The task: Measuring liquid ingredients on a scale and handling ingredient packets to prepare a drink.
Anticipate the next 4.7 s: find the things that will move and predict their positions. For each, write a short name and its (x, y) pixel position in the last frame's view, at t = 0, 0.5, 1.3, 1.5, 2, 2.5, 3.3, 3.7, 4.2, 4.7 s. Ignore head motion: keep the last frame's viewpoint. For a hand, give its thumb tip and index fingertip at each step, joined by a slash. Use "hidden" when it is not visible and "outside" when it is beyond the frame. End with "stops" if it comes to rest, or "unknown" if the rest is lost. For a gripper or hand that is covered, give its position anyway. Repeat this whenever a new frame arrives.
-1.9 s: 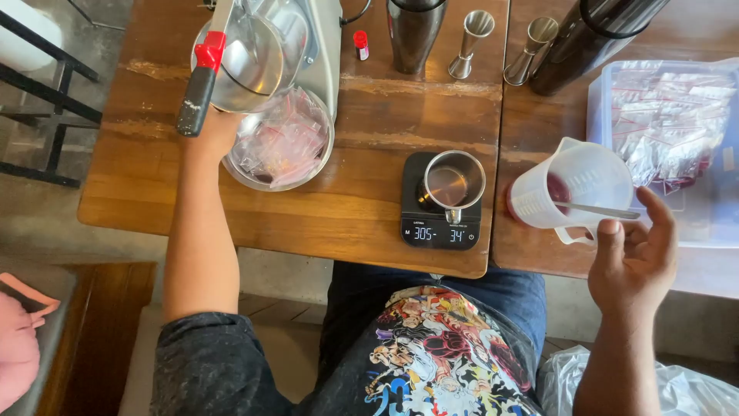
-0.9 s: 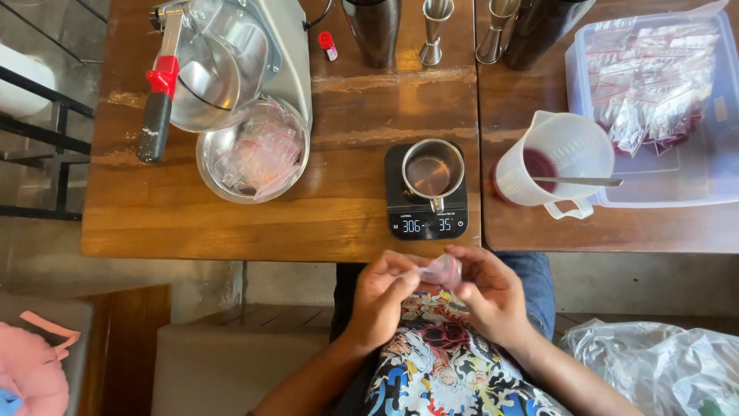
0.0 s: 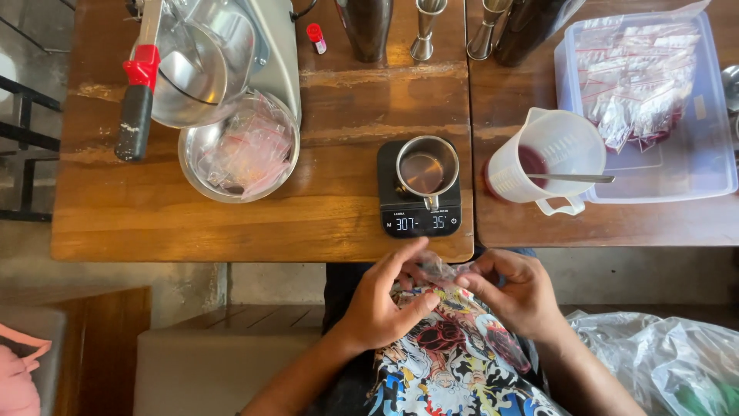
small clear zip bag: (436, 270) (449, 278) (449, 277) (452, 288) (443, 282) (369, 214) (361, 184) stops
small steel cup with handle: (426, 168) (426, 168) (426, 168) (426, 168) (426, 168) (426, 168) (400, 155) (392, 155) (388, 156) (384, 156)
left hand: (435, 298)/(424, 240) (452, 284)/(452, 263) (448, 275)/(451, 268) (453, 285)/(450, 279) (438, 292)/(447, 270) (363, 209)/(357, 199) (362, 191)/(355, 186) stops
right hand: (459, 282)/(469, 286) (464, 276)/(457, 291) (458, 297)/(463, 278) (462, 310)/(459, 287) (452, 303)/(459, 284) (431, 213)/(443, 203) (421, 183)/(426, 186) (413, 185)/(417, 184) (403, 191)/(410, 189) (400, 192)/(405, 191)

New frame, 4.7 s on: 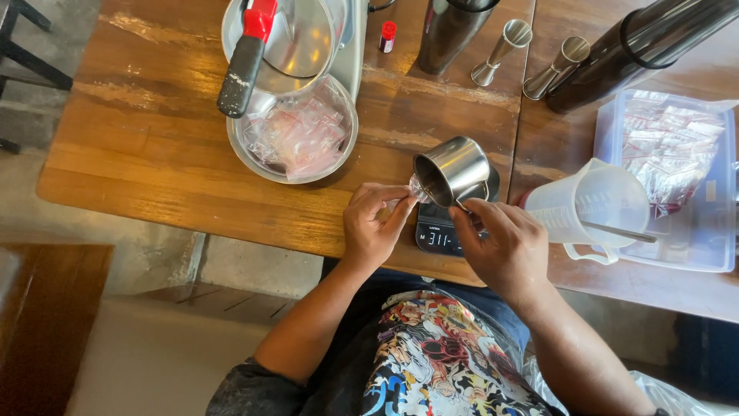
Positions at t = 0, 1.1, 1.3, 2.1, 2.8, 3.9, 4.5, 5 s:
small clear zip bag: (417, 191) (409, 191) (408, 188) (409, 189) (470, 306) (521, 326) (496, 320) (498, 307)
small steel cup with handle: (451, 170) (440, 172) (449, 174) (481, 192) stops
left hand: (415, 197)/(409, 194) (416, 198)/(410, 195) (409, 196)/(405, 193) (397, 191)/(401, 188) (451, 291)/(466, 294) (521, 324)/(519, 322) (510, 317)/(504, 322) (508, 309)/(508, 304)
right hand: (456, 208)/(463, 208) (449, 213)/(452, 210) (468, 208)/(474, 206) (486, 228)/(473, 229) (470, 320)/(476, 302) (533, 334)/(533, 326) (520, 330)/(520, 329) (518, 315)/(514, 308)

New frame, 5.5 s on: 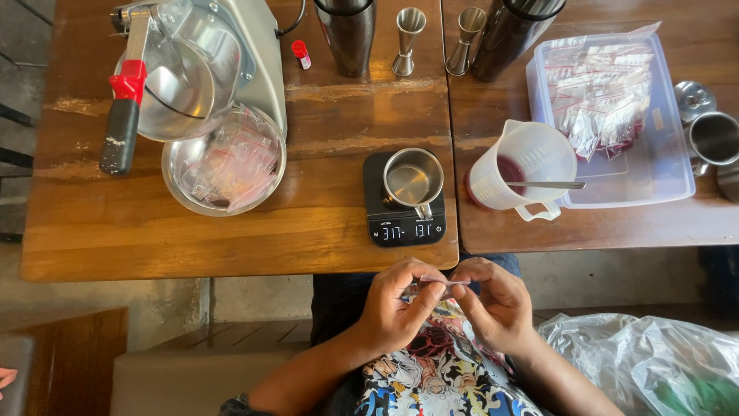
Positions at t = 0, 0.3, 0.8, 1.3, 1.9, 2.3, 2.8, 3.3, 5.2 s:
small clear zip bag: (439, 288) (434, 291) (433, 286) (437, 289) (444, 289) (445, 280) (470, 285) (638, 241) hidden
left hand: (440, 284)/(443, 286) (441, 288)/(441, 289) (437, 282)/(436, 288) (441, 288)/(444, 285) (434, 283)/(433, 286) (433, 267)/(440, 267) (459, 285)/(461, 273) (325, 227)/(326, 219) (315, 231)/(306, 221)
right hand: (459, 288)/(457, 286) (454, 292)/(453, 291) (453, 289)/(456, 289) (449, 296)/(454, 284) (455, 290)/(460, 292) (466, 274)/(460, 274) (477, 289)/(467, 283) (646, 248)/(643, 236) (611, 140)/(600, 140)

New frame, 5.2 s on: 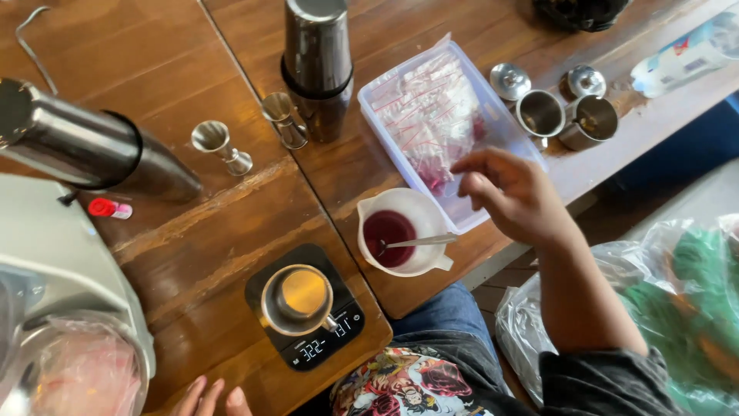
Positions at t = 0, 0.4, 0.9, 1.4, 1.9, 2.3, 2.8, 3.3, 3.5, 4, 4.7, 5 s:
metal spoon: (416, 243) (417, 242) (388, 243) (404, 245) (404, 247) (410, 279) (399, 278) (398, 285) (419, 295) (415, 285) (411, 302) (397, 280)
left hand: (231, 390)/(217, 382) (230, 397)/(216, 385) (210, 340)/(218, 311) (232, 240)/(239, 240) (239, 226)/(241, 223) (241, 224)/(241, 220) (242, 232)/(247, 229) stops
right hand: (462, 180)/(455, 173) (445, 244)/(446, 231) (403, 239)/(390, 238) (417, 232)/(411, 238) (432, 234)/(416, 239) (435, 261)/(421, 267) (413, 278)/(406, 272) (418, 280)/(408, 276) (436, 280)/(429, 282) (431, 267)/(427, 271) (422, 293)/(415, 292) (417, 283)/(408, 281)

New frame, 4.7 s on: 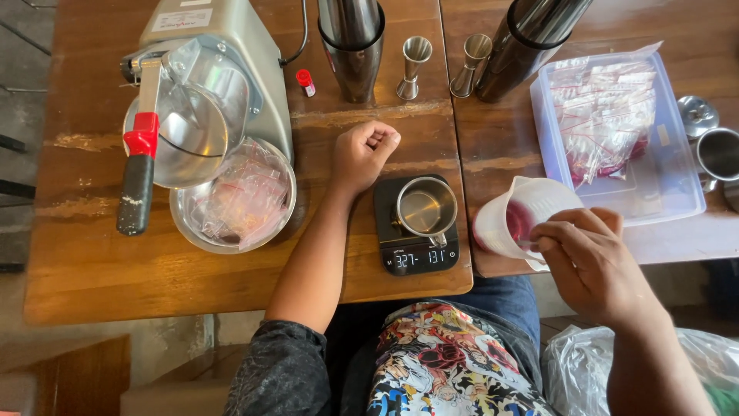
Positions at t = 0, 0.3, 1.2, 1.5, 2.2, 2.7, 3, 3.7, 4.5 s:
metal spoon: (530, 243) (524, 220) (523, 232) (526, 211) (536, 232) (530, 206) (537, 240) (530, 238) (531, 241)
right hand: (544, 240)/(534, 239) (541, 231)/(532, 227) (543, 234)/(533, 229) (547, 224)/(541, 218) (552, 226)/(546, 229) (549, 222)/(543, 219) (553, 233)/(544, 235) (543, 237)/(534, 235) (544, 235)/(536, 235)

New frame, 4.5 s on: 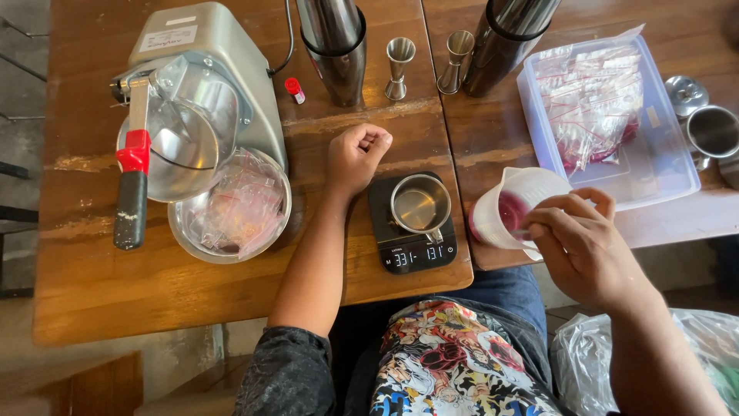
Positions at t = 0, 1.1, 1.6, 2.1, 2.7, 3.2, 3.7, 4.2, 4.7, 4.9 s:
metal spoon: (522, 232) (516, 206) (518, 226) (527, 231) (515, 202) (516, 220) (521, 229) (529, 230) (529, 220) (510, 203)
right hand: (534, 226)/(527, 226) (535, 213)/(527, 210) (533, 225)/(525, 223) (544, 222)/(538, 224) (535, 212)/(527, 213) (534, 221)/(525, 226) (533, 224)/(527, 226) (541, 220)/(536, 225) (541, 215)/(537, 217) (527, 216)/(517, 208)

